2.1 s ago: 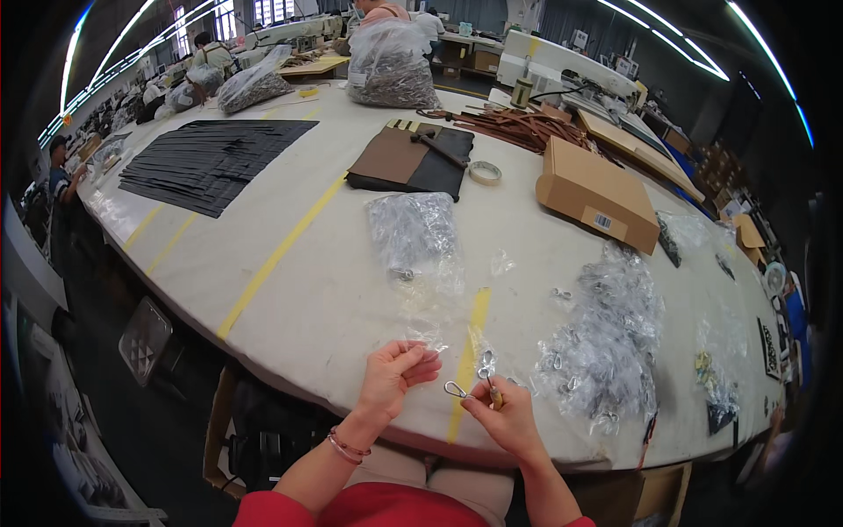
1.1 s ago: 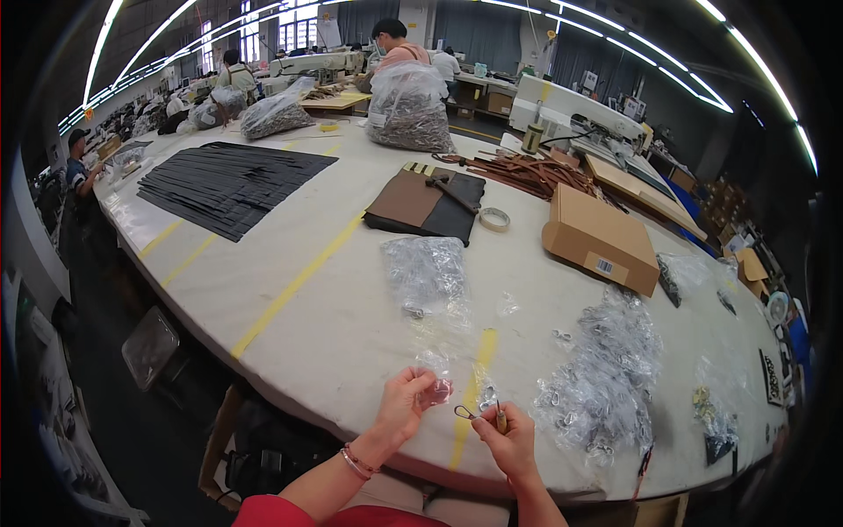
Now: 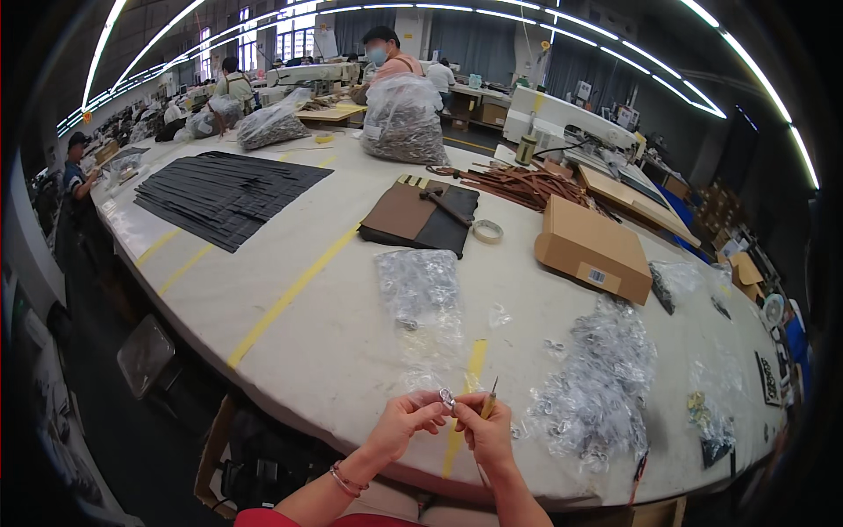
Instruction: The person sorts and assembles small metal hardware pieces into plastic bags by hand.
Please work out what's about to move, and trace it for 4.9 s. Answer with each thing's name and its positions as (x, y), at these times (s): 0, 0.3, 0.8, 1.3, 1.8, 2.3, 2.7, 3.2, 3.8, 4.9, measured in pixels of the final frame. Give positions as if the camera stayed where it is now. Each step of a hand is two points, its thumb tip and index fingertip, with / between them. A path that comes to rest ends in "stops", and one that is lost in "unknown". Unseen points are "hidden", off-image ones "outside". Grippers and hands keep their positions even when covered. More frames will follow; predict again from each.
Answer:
yellow-handled thread snips: (489, 404) (480, 401) (486, 402) (489, 393) (488, 406) (467, 409) (468, 402) (469, 401) (451, 416) (498, 401)
left hand: (436, 403)/(444, 398) (438, 407)/(447, 403) (447, 401)/(456, 403) (453, 410)/(459, 406) (453, 413)/(460, 408) (439, 400)/(445, 396) (440, 405)/(447, 403) (414, 385)/(418, 385) (411, 382)/(414, 381) (423, 386)/(433, 382)
right hand: (458, 406)/(459, 404) (453, 408)/(456, 401) (459, 408)/(461, 401) (462, 396)/(461, 395) (462, 403)/(467, 395) (443, 416)/(450, 410) (449, 407)/(452, 402) (458, 414)/(467, 402) (450, 421)/(453, 412) (467, 406)/(476, 396)

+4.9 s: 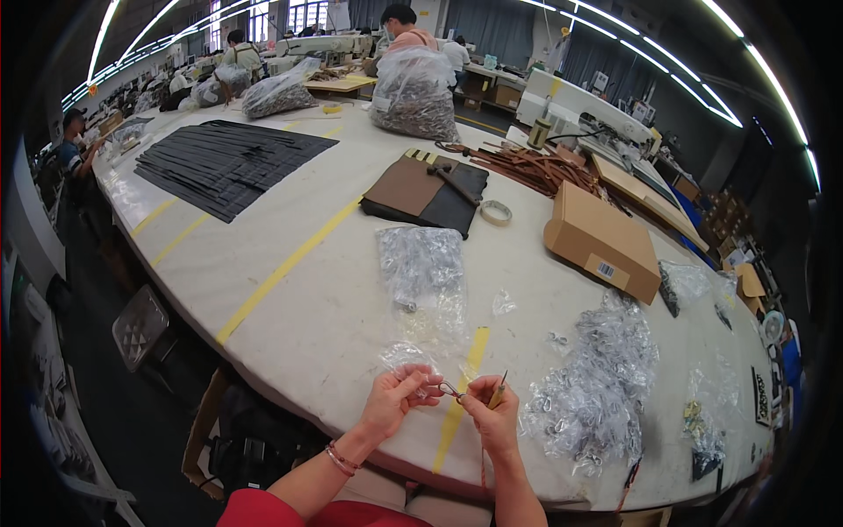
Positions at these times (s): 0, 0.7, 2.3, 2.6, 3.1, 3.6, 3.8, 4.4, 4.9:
yellow-handled thread snips: (497, 395) (496, 395) (491, 420) (476, 424) (456, 426) (470, 422) (487, 411) (482, 413) (487, 398)
silver swivel snap hook: (452, 391) (449, 392) (450, 414) (442, 418) (440, 419) (440, 406) (458, 414) (450, 423) (448, 422)
left hand: (418, 374)/(429, 371) (421, 376)/(428, 378) (441, 419)/(451, 413) (439, 427)/(451, 420) (434, 419)/(437, 422) (438, 414)/(442, 419) (454, 419)/(459, 423) (449, 423)/(453, 431) (444, 406)/(442, 425)
right hand: (463, 399)/(473, 389) (461, 398)/(470, 386) (460, 425)/(462, 423) (454, 432)/(450, 426) (454, 431)/(439, 406) (470, 424)/(465, 397) (466, 423)/(468, 403) (456, 423)/(452, 408) (463, 408)/(453, 400)

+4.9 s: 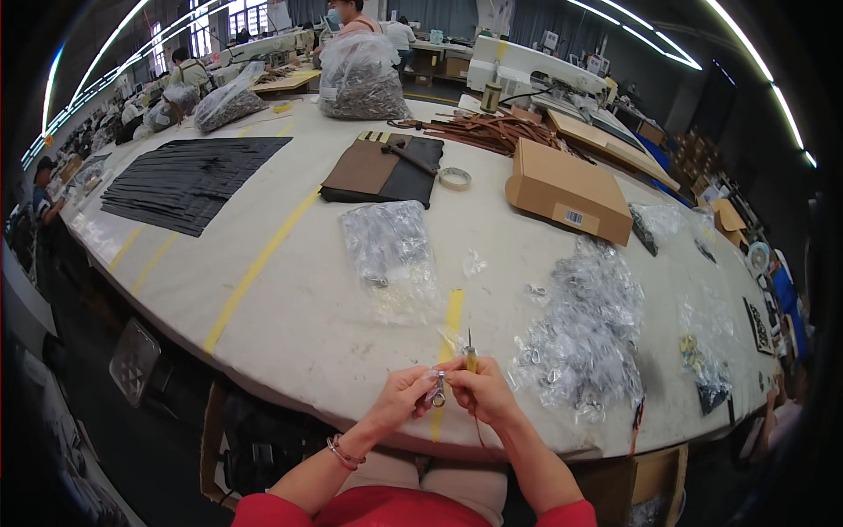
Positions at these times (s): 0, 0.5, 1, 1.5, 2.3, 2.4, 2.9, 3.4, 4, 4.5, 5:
yellow-handled thread snips: (472, 360) (498, 368) (473, 356) (513, 371) (519, 346) (524, 341) (489, 335) (505, 338) (490, 346) (489, 339) (495, 336)
silver swivel snap hook: (439, 390) (406, 334) (434, 356) (438, 352) (445, 345) (448, 352) (430, 384) (430, 384) hidden hidden hidden
plastic-wrapped silver snap hook: (468, 350) (468, 350) (468, 350) (468, 350) (489, 362) (489, 364) (489, 364) (479, 347) (460, 360) stops
left hand: (431, 374)/(433, 393) (397, 325)/(401, 337) (434, 361)/(444, 343) (458, 365)/(473, 348) (440, 339)/(442, 345) (443, 345)/(445, 351) (446, 351)/(450, 349) (421, 346)/(421, 338) (453, 360)/(456, 359) stops
right hand: (450, 373)/(439, 367) (477, 370)/(466, 364) (472, 367)/(482, 361) (503, 387)/(510, 367) (501, 351)/(500, 350) (500, 345)/(502, 339) (470, 348)/(473, 344) (480, 355)/(485, 354) (465, 352)/(465, 352) (471, 347)/(472, 347) (477, 339)/(476, 343)

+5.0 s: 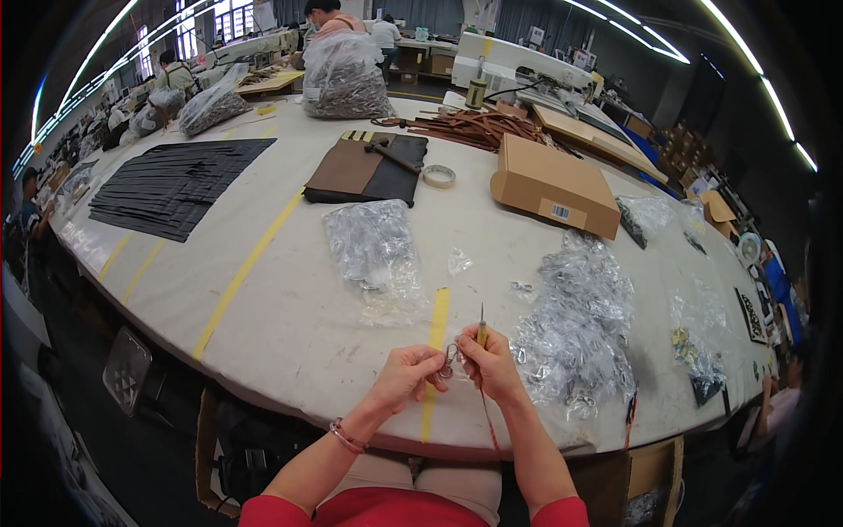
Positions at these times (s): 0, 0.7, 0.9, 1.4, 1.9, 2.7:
yellow-handled thread snips: (481, 333) (473, 339) (458, 341) (460, 342) (447, 372) (441, 364)
plastic-wrapped silver snap hook: (449, 360) (442, 361) (431, 362) (439, 360) (429, 365) (417, 370)
left hand: (441, 358)/(447, 362) (437, 357)/(441, 361) (441, 360)/(438, 357) (436, 363)/(443, 365) (429, 363)/(430, 363) (414, 359)/(420, 356)
right hand: (463, 337)/(462, 341) (450, 343)/(447, 345) (439, 352)/(443, 352) (442, 348)/(440, 353) (440, 366)/(433, 344) (437, 370)/(422, 339)

